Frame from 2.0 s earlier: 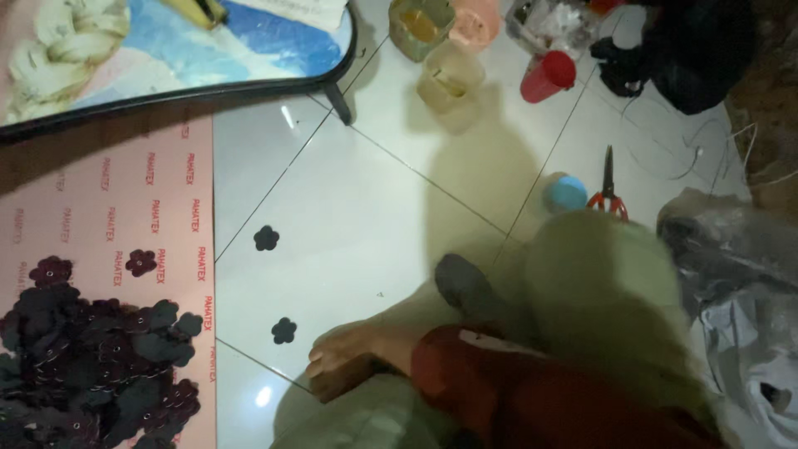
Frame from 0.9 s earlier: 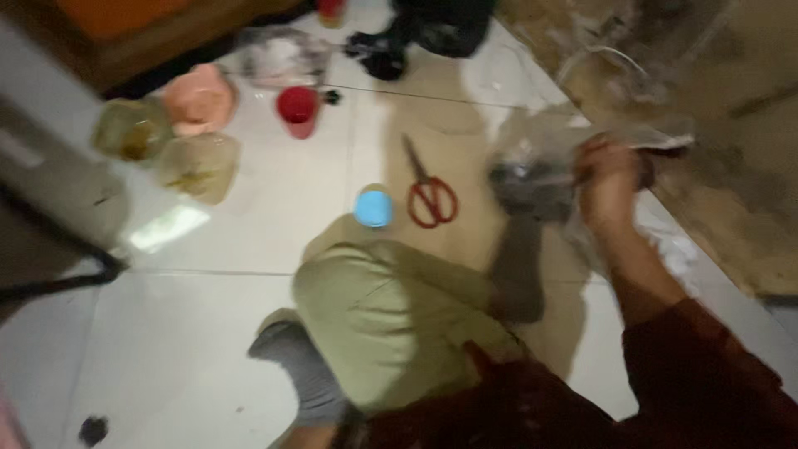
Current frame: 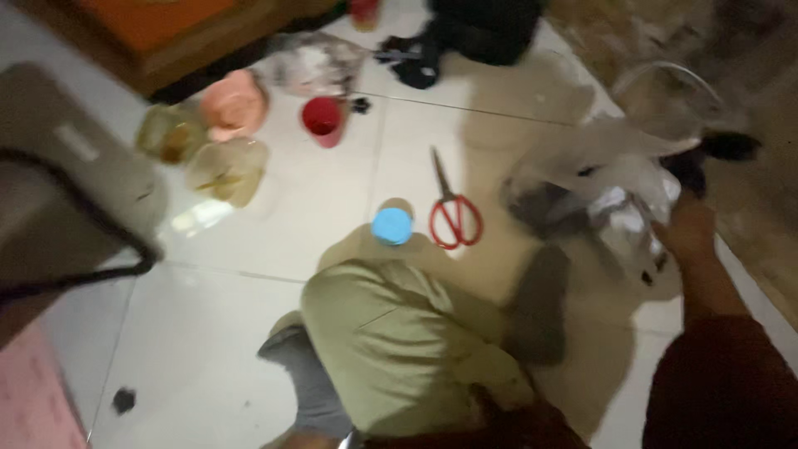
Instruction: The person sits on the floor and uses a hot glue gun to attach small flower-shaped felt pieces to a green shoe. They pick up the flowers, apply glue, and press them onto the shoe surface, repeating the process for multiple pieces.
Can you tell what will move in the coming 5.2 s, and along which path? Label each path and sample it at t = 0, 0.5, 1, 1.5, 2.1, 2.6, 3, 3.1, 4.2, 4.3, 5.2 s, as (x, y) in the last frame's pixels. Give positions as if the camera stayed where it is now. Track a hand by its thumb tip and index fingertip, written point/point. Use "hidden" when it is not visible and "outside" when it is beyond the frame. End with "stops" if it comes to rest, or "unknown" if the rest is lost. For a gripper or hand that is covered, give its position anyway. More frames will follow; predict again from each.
translucent plastic bag: (598, 187) (549, 188) hidden hidden hidden hidden hidden hidden hidden hidden hidden
metal punch rod: hidden hidden (286, 262) (163, 435) hidden hidden hidden hidden outside outside outside
left hand: (382, 335)/(353, 307) (334, 347)/(299, 319) outside outside outside outside outside outside unknown
right hand: (656, 207)/(662, 210) (545, 219)/(552, 215) (301, 265)/(304, 245) (165, 421)/(164, 404) (153, 437)/(147, 428) (160, 428)/(144, 424) (159, 424)/(141, 422) (164, 420)/(147, 415) outside outside outside

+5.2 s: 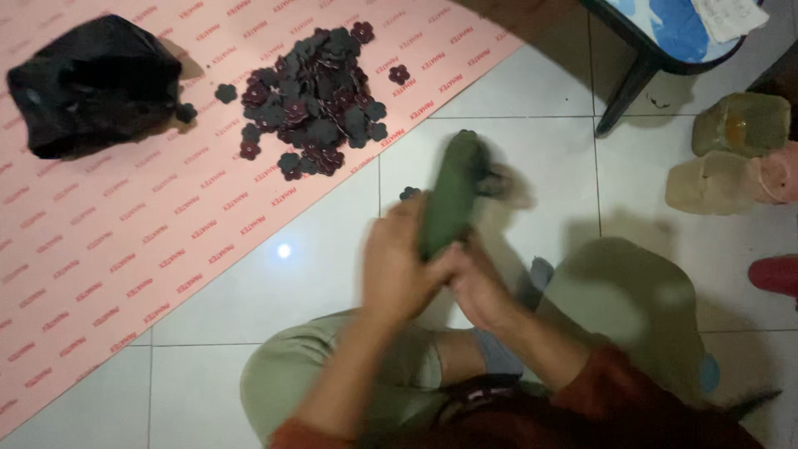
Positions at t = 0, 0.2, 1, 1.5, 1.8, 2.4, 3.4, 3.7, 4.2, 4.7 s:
green shoe last: (451, 197) (513, 181) (505, 175) (472, 206) (469, 208) (454, 224) (470, 201) stops
metal punch rod: (389, 259) (395, 254) (406, 207) (379, 186) (370, 180) (345, 184) (379, 180) stops
left hand: (452, 245)/(420, 187) (507, 265)/(497, 194) (406, 226)/(398, 226) (382, 189)/(374, 174) (376, 188)/(341, 166) (352, 181)/(347, 171) (394, 191)/(396, 187) (398, 194)/(397, 185) (403, 199)/(390, 182) (405, 200)/(394, 189)
right hand: (455, 241)/(442, 218) (515, 220)/(498, 203) (515, 183)/(480, 172) (473, 215)/(450, 207) (471, 222)/(449, 211) (458, 229)/(432, 232) (474, 206)/(450, 202) stops

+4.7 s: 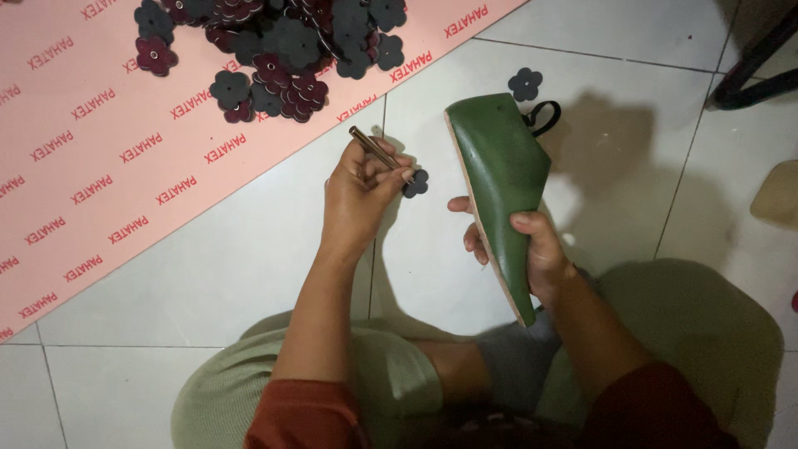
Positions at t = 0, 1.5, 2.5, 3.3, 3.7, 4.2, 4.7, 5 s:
green shoe last: (501, 187) (500, 186) (495, 187) (477, 224) (471, 222) (637, 177) (588, 129) (492, 188)
metal punch rod: (378, 151) (379, 155) (411, 172) hidden hidden (362, 146) (400, 162) (360, 148)
left hand: (407, 172)/(393, 152) (405, 173)/(394, 153) (425, 183)/(415, 171) (420, 190)/(424, 173) (415, 190)/(414, 179) (390, 158)/(379, 145) (428, 181)/(420, 170) (393, 156)/(380, 143)
right hand: (516, 215)/(471, 182) (512, 216)/(472, 185) (502, 223)/(468, 189) (480, 286)/(505, 211) (477, 289)/(501, 210) (614, 226)/(631, 187) (556, 176)/(623, 96) (494, 238)/(514, 147)

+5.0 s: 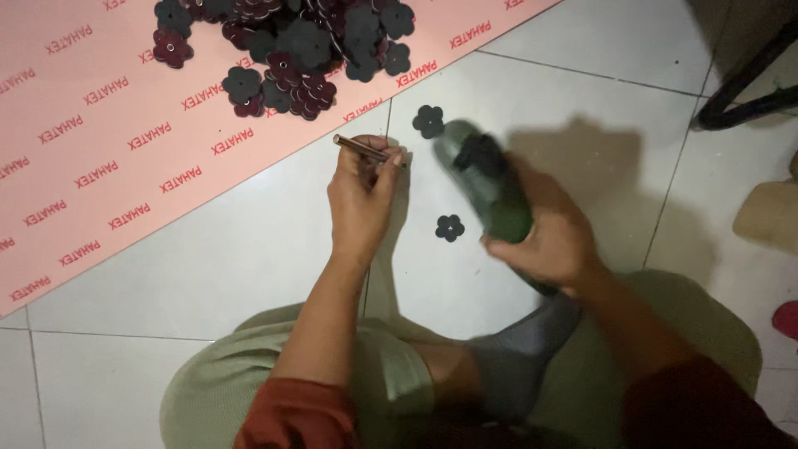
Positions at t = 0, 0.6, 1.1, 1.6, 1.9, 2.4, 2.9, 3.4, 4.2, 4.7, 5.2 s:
green shoe last: (489, 193) (493, 126) (476, 159) (474, 159) (474, 158) (473, 157) (472, 157) (472, 157) (442, 180) (472, 170) (524, 115)
metal punch rod: (364, 150) (353, 144) (353, 144) (355, 146) (363, 146) (376, 149) (369, 146) (363, 141) (372, 139) (377, 137) (331, 133)
dark flower cutout: (428, 121) (428, 121) (428, 121) (428, 121) (428, 121) (428, 121) (428, 121) (428, 121) (428, 121) (428, 121) (393, 148)
left hand: (395, 159)/(383, 146) (380, 151)/(368, 138) (382, 152)/(368, 137) (387, 153)/(373, 137) (390, 155)/(380, 140) (396, 157)/(386, 145) (388, 152)/(376, 142) (386, 149)/(375, 141) (394, 168)/(391, 149) (387, 155)/(382, 141) (379, 150)/(346, 155)
right hand: (489, 242)/(511, 156) (485, 180)/(510, 91) (491, 213)/(496, 125) (490, 214)/(494, 125) (490, 213)/(494, 123) (490, 214)/(494, 125) (489, 212)/(494, 123) (490, 213)/(497, 123) (467, 252)/(487, 154) (476, 225)/(508, 142) (520, 163)/(543, 111)

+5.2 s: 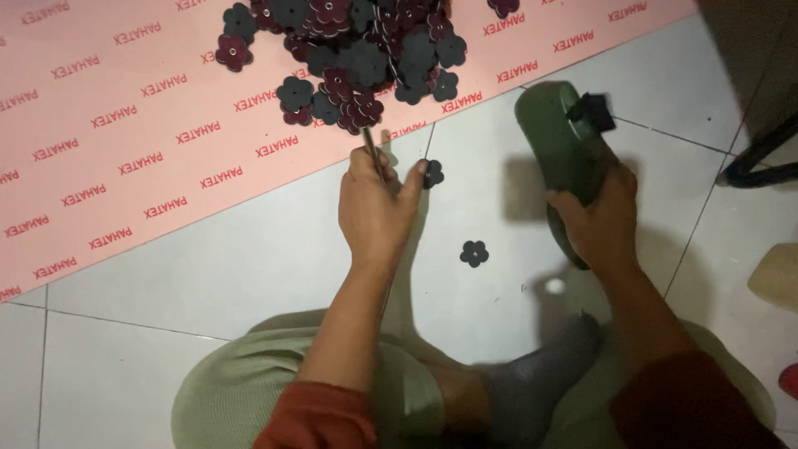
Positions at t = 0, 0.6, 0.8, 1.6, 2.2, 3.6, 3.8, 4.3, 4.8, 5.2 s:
metal punch rod: (373, 152) (391, 156) (395, 159) (431, 182) (404, 171) (204, 148) stops
dark flower cutout: (474, 253) (472, 254) (474, 256) (487, 215) (487, 217) (491, 225) stops
dark flower cutout: (431, 173) (422, 180) (426, 184) (472, 210) (487, 217) (491, 225) stops
dark flower cutout: hidden hidden hidden hidden hidden (342, 185) (342, 185) (342, 185) (343, 209) (344, 214)
left hand: (418, 174)/(385, 175) (422, 185)/(399, 173) (426, 188)/(405, 180) (468, 212)/(447, 191) (430, 180)/(417, 183) (225, 135)/(248, 146) stops
right hand: (551, 201)/(579, 154) (480, 249)/(480, 234) (472, 257)/(476, 245) (492, 222)/(494, 193) (496, 224)/(497, 204) (392, 190)/(392, 179) (383, 192)/(384, 184) (368, 186)/(372, 175) (367, 223)/(360, 215) (356, 218)/(357, 213)

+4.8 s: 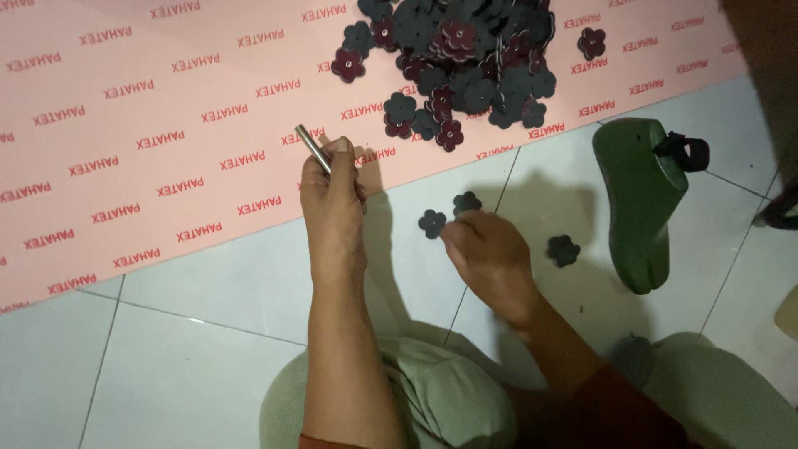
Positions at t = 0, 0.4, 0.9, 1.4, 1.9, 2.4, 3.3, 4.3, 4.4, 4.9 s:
metal punch rod: (315, 151) (316, 151) (316, 152) (318, 151) (313, 149) (327, 152) (325, 154) (226, 169) (222, 167) (272, 156)
dark flower cutout: hidden hidden (448, 133) (450, 143) (398, 208) stops
left hand: (343, 142)/(352, 151) (343, 142)/(352, 152) (344, 143)/(352, 152) (346, 141)/(354, 150) (341, 138)/(349, 145) (330, 144)/(343, 139) (330, 146)/(340, 136) (231, 159)/(231, 140) (229, 160)/(227, 138) (289, 156)/(282, 125)
right hand: (449, 238)/(447, 230) (436, 233)/(439, 228) (446, 190)/(457, 186) (446, 153)/(458, 145) (412, 220)/(417, 208) (400, 214)/(406, 203) (449, 115)/(448, 105) (415, 258)/(418, 249) (412, 257)/(415, 242) (406, 253)/(407, 247)

